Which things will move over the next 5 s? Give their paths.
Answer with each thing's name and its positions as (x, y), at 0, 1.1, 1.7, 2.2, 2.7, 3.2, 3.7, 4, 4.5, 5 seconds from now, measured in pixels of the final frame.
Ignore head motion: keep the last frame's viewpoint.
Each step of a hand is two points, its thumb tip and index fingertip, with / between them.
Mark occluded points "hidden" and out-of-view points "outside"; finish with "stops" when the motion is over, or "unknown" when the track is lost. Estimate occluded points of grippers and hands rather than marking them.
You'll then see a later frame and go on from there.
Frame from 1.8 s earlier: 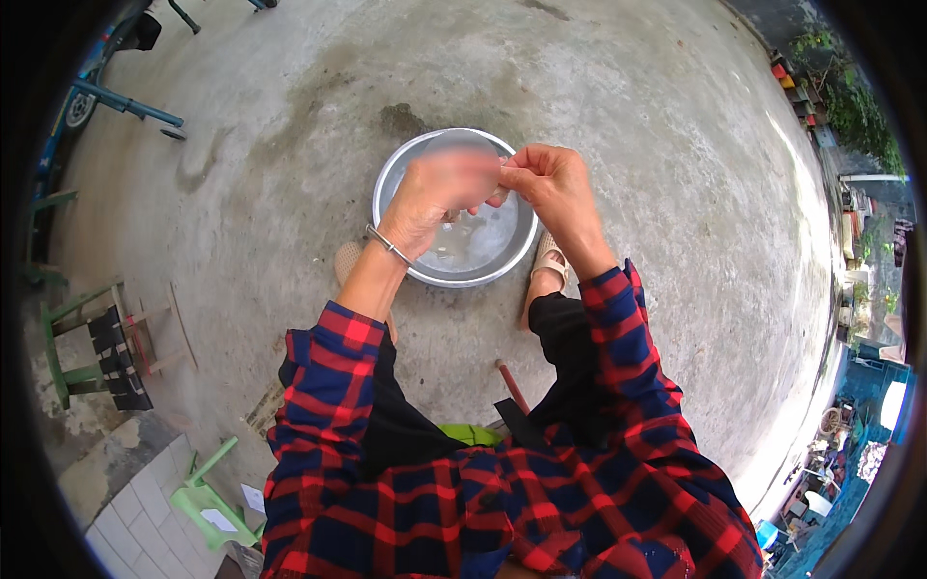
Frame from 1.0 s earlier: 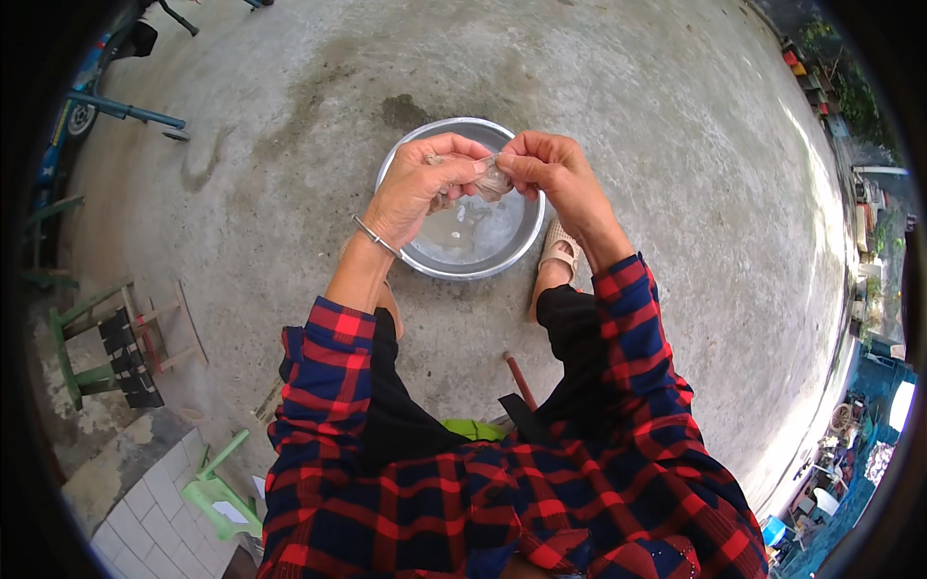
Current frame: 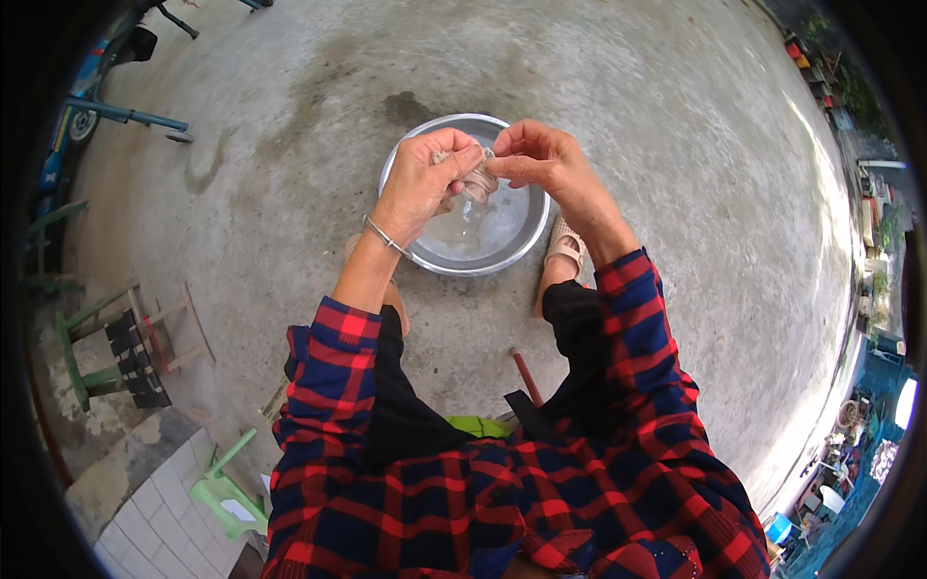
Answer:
small wet beige sock: (477, 175) (478, 161) (480, 153) (471, 166) (475, 194) (479, 199) (472, 199) stops
left hand: (480, 148)/(482, 161) (477, 139)/(461, 162) (472, 155)/(468, 151) (452, 119)/(453, 160) (456, 133)/(468, 175) (458, 145)/(474, 174) (462, 144)/(466, 177) (462, 141)/(466, 176) (462, 148)/(466, 174) (462, 150)/(472, 171)
right hand: (497, 166)/(498, 157) (494, 154)/(488, 154) (504, 145)/(497, 147) (492, 142)/(491, 155) (457, 148)/(478, 147) (444, 162)/(473, 155) (440, 160)/(466, 137) (448, 159)/(478, 149) (445, 151)/(470, 153) (442, 151)/(467, 162)

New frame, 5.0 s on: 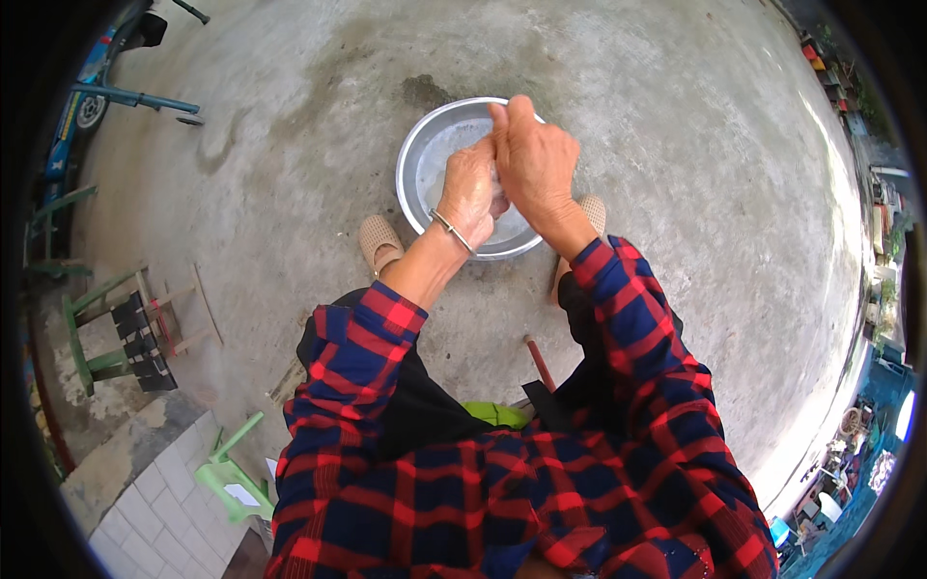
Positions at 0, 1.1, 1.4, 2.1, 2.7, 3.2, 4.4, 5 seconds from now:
right hand: (467, 128)/(492, 140) (474, 130)/(489, 120) (472, 144)/(479, 132) (496, 133)/(504, 120) (471, 144)/(477, 131) (471, 140)/(477, 129) (484, 137)/(479, 120) (472, 146)/(476, 132)

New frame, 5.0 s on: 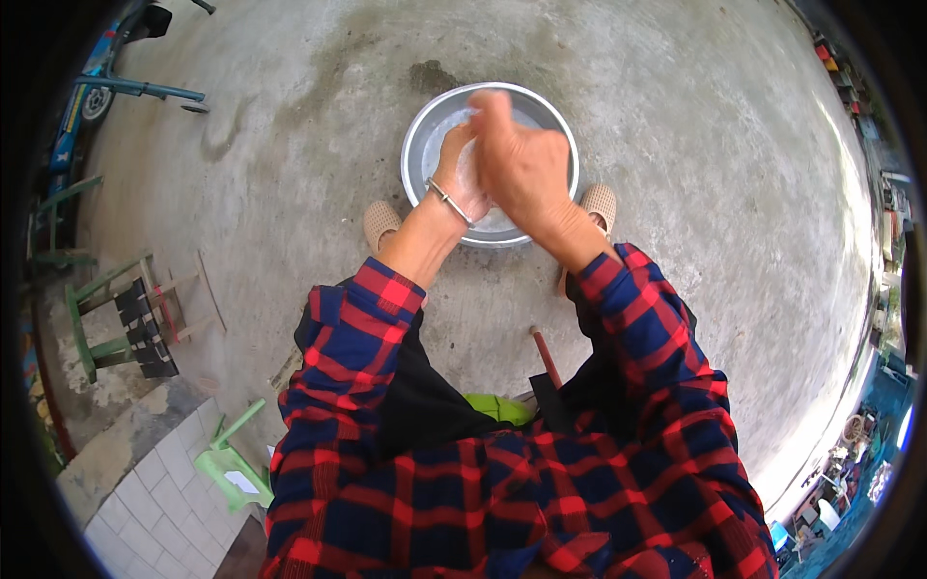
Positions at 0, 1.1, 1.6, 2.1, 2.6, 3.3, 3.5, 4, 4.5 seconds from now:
small wet beige sock: hidden (485, 104) (457, 159) (480, 104) (502, 125) (494, 167) (500, 160) (516, 143) (534, 125)
left hand: (497, 102)/(508, 130) (432, 58)/(444, 105) (462, 83)/(476, 118) (486, 96)/(504, 120) (485, 82)/(504, 107) (474, 88)/(488, 130) (472, 93)/(481, 135) (475, 94)/(492, 122) (500, 91)/(516, 126)
right hand: (476, 123)/(480, 109) (527, 84)/(512, 85) (463, 117)/(479, 120) (471, 114)/(496, 117) (521, 101)/(518, 113) (457, 118)/(491, 127) (456, 116)/(492, 136) (447, 126)/(491, 134) (573, 49)/(563, 88)

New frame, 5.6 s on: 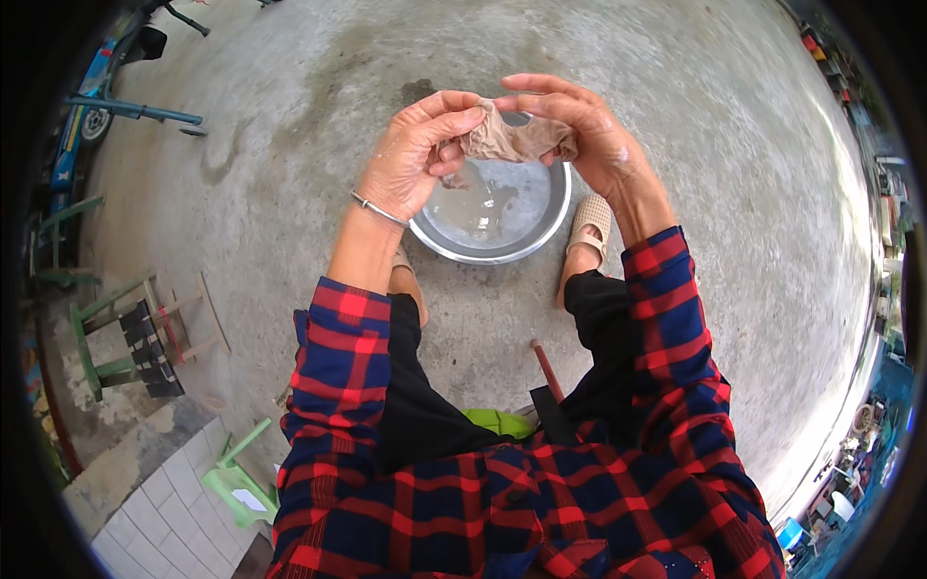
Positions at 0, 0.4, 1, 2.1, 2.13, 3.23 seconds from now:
small wet beige sock: (514, 139) (520, 121) (516, 132) (482, 141) (481, 135) (481, 132)
left hand: (471, 113)/(481, 105) (484, 121)/(489, 105) (477, 112)/(487, 111) (480, 111)/(491, 93) (477, 108)/(486, 91) (452, 89)/(462, 102)
right hand: (534, 101)/(520, 100) (527, 91)/(516, 94) (513, 100)/(511, 109) (512, 111)/(492, 114) (514, 110)/(493, 115) (500, 109)/(497, 124)

